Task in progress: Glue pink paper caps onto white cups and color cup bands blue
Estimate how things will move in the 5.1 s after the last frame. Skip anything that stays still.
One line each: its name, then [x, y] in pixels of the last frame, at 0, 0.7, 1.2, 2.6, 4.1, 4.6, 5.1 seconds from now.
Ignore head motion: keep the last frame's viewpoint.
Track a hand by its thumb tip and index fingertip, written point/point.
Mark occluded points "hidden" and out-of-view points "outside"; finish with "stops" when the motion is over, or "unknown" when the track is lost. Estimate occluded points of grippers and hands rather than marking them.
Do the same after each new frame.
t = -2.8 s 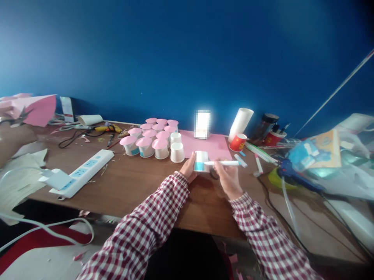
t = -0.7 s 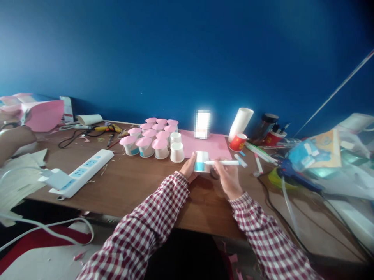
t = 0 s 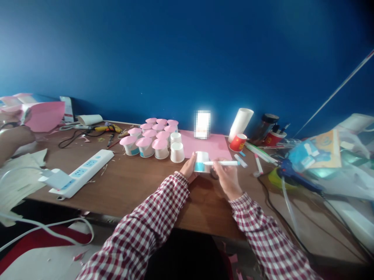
white marker with blue ends: [221, 163] [222, 163] [221, 163] [223, 162] hidden hidden [247, 169]

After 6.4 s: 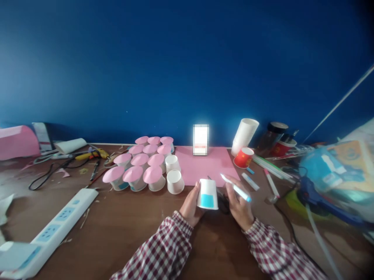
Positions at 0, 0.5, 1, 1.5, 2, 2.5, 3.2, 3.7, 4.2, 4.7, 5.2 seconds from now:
white paper cup with blue patch: [207, 194] [210, 181] [211, 184] [214, 187] stops
white marker with blue ends: [236, 188] [250, 184] [247, 184] [247, 188] [246, 188] stops
left hand: [199, 181]/[212, 182] [201, 172]/[213, 174] [201, 172]/[215, 175] [205, 174]/[217, 177] [207, 175]/[218, 177] stops
right hand: [229, 185]/[225, 176] [242, 181]/[240, 181] [240, 181]/[236, 179] [236, 187]/[232, 186] stops

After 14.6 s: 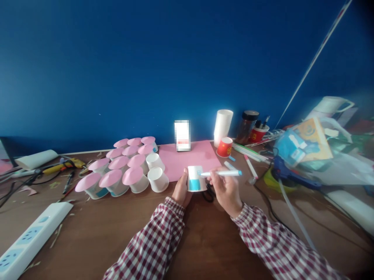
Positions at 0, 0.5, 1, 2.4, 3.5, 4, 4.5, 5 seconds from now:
left hand: [188, 167]/[201, 169] [187, 167]/[200, 169] [182, 167]/[197, 168] [190, 171]/[197, 169] [194, 173]/[199, 169] stops
right hand: [213, 175]/[211, 175] [215, 172]/[212, 174] [215, 174]/[212, 167] [209, 178]/[205, 172] stops

